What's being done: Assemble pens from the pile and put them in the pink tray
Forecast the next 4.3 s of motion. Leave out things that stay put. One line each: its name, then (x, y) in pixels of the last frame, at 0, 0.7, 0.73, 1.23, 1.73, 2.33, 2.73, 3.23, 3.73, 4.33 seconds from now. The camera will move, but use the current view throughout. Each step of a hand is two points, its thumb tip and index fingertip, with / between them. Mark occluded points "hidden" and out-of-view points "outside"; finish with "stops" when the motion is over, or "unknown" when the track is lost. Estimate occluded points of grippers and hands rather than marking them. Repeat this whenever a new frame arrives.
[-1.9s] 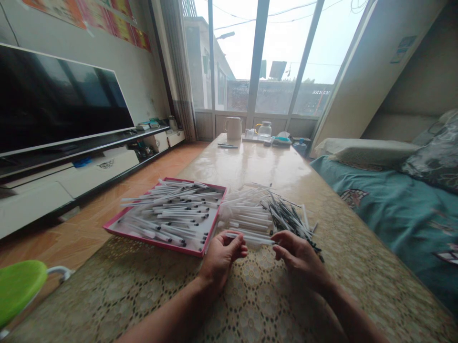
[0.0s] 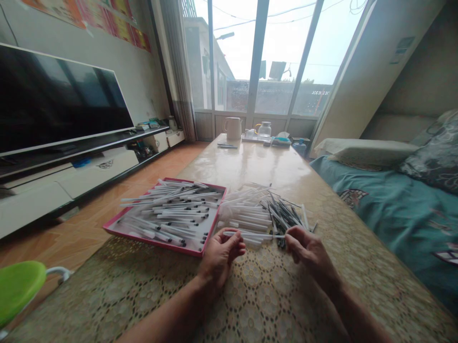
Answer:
translucent white pen barrel: (248, 233) (244, 225) (246, 224) (261, 279) (257, 266) (254, 252) (246, 192) hidden hidden hidden
translucent white pen barrel: hidden hidden hidden hidden hidden hidden hidden (179, 205) (260, 241) (256, 253)
thin pen refill with black tip: (273, 236) (300, 218) (300, 218) hidden hidden hidden hidden hidden hidden hidden
left hand: (243, 233)/(238, 234) (238, 232)/(230, 221) (239, 233)/(229, 220) (235, 248)/(242, 246) (184, 226)/(185, 226) (180, 224)/(184, 226) (181, 225)/(184, 227) (190, 212)/(194, 213) (248, 248)/(251, 244) (252, 256)/(252, 258)
right hand: (286, 236)/(287, 242) (319, 221)/(322, 222) (316, 221)/(319, 221) (293, 231)/(293, 234) (274, 310)/(278, 304) (272, 263)/(269, 267) (252, 197)/(249, 196) (254, 225)/(249, 224) (275, 244)/(270, 245) (265, 262)/(268, 268)

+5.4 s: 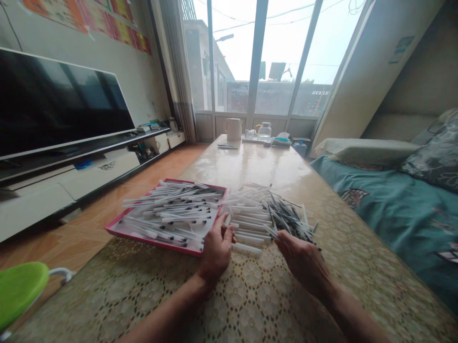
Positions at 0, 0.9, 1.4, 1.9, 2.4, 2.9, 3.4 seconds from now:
translucent white pen barrel: (273, 233) (253, 238) stops
left hand: (234, 226)/(231, 216) (244, 233)/(241, 236) stops
right hand: (277, 242)/(277, 249) (282, 240)/(282, 257) (278, 242)/(279, 256) (276, 243)/(276, 250) (277, 241)/(279, 256) (274, 245)/(274, 248) (276, 243)/(274, 250)

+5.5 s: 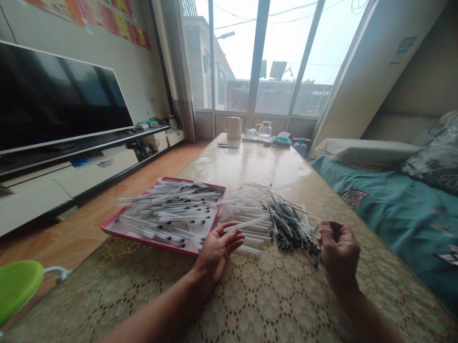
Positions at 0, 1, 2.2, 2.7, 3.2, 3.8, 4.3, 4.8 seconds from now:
translucent white pen barrel: (244, 224) (251, 255) hidden hidden hidden hidden hidden hidden
translucent white pen barrel: hidden hidden (257, 255) (255, 256) (258, 262) (262, 247) (254, 251) (248, 244)
left hand: (236, 230)/(235, 223) (183, 219)/(189, 219) (248, 262)/(253, 264) (248, 261)/(250, 259) (245, 253)/(239, 269) (246, 249)/(241, 234) (245, 247)/(242, 247) (241, 242)/(237, 243)
right hand: (316, 222)/(318, 224) (288, 237)/(288, 238) (286, 257)/(274, 247) (271, 265)/(273, 271) (269, 264)/(276, 273) (268, 256)/(268, 263) (278, 245)/(281, 267) (276, 249)/(278, 265)

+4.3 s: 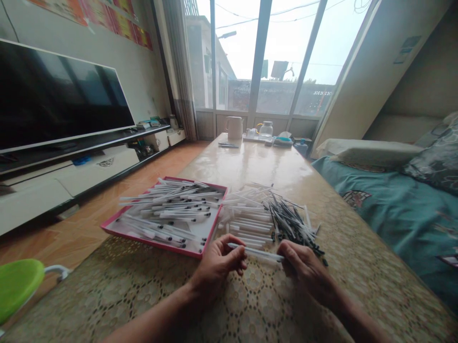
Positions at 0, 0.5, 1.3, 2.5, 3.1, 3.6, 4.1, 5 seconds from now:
translucent white pen barrel: (255, 252) (250, 245) (251, 245) (250, 247) (250, 247) (250, 244) (247, 234) (250, 267)
left hand: (247, 248)/(243, 248) (243, 242)/(238, 244) (243, 243)/(239, 245) (243, 240)/(238, 244) (243, 240)/(238, 244) (241, 239)/(236, 242) (239, 237)/(234, 235) (225, 259)/(232, 260)
right hand: (280, 246)/(282, 268) (278, 251)/(280, 266) (278, 251)/(279, 257) (277, 252)/(279, 268) (275, 252)/(276, 264) (281, 246)/(278, 249) (315, 228)/(316, 235) (304, 232)/(301, 232)

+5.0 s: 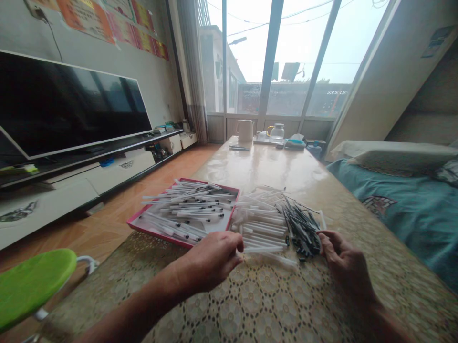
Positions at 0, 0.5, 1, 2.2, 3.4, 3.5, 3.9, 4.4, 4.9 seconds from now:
translucent white pen barrel: (264, 269) (267, 292) (267, 273) hidden hidden hidden hidden hidden hidden
translucent white pen barrel: hidden hidden (191, 207) (257, 259) (296, 240) (286, 244) (281, 243) (263, 257) (263, 254)
left hand: (241, 257)/(248, 259) (188, 214)/(191, 215) (191, 209)/(190, 208) (253, 258)/(249, 262) (261, 260)/(253, 284) (261, 257)/(262, 268) (253, 250)/(245, 225) (259, 256)/(256, 255) (256, 252)/(252, 251)
right hand: (320, 236)/(317, 236) (304, 249)/(304, 252) (286, 286)/(291, 288) (268, 269)/(266, 264) (305, 250)/(309, 260) (296, 252)/(299, 262) (290, 257)/(285, 260) (284, 264)/(286, 280) (294, 260)/(297, 278)

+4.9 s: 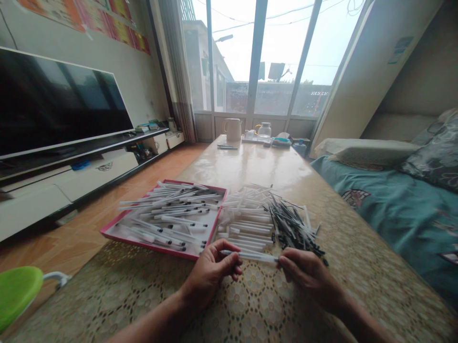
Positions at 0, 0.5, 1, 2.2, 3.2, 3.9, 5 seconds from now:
left hand: (241, 254)/(238, 252) (241, 254)/(238, 253) (239, 251)/(236, 251) (239, 251)/(235, 251) (239, 250)/(236, 250) (238, 249)/(228, 225) (169, 219)/(171, 223)
right hand: (279, 258)/(283, 275) (278, 260)/(282, 274) (273, 269)/(275, 274) (277, 261)/(279, 274) (277, 261)/(278, 269) (308, 228)/(307, 228) (304, 235)/(301, 235)

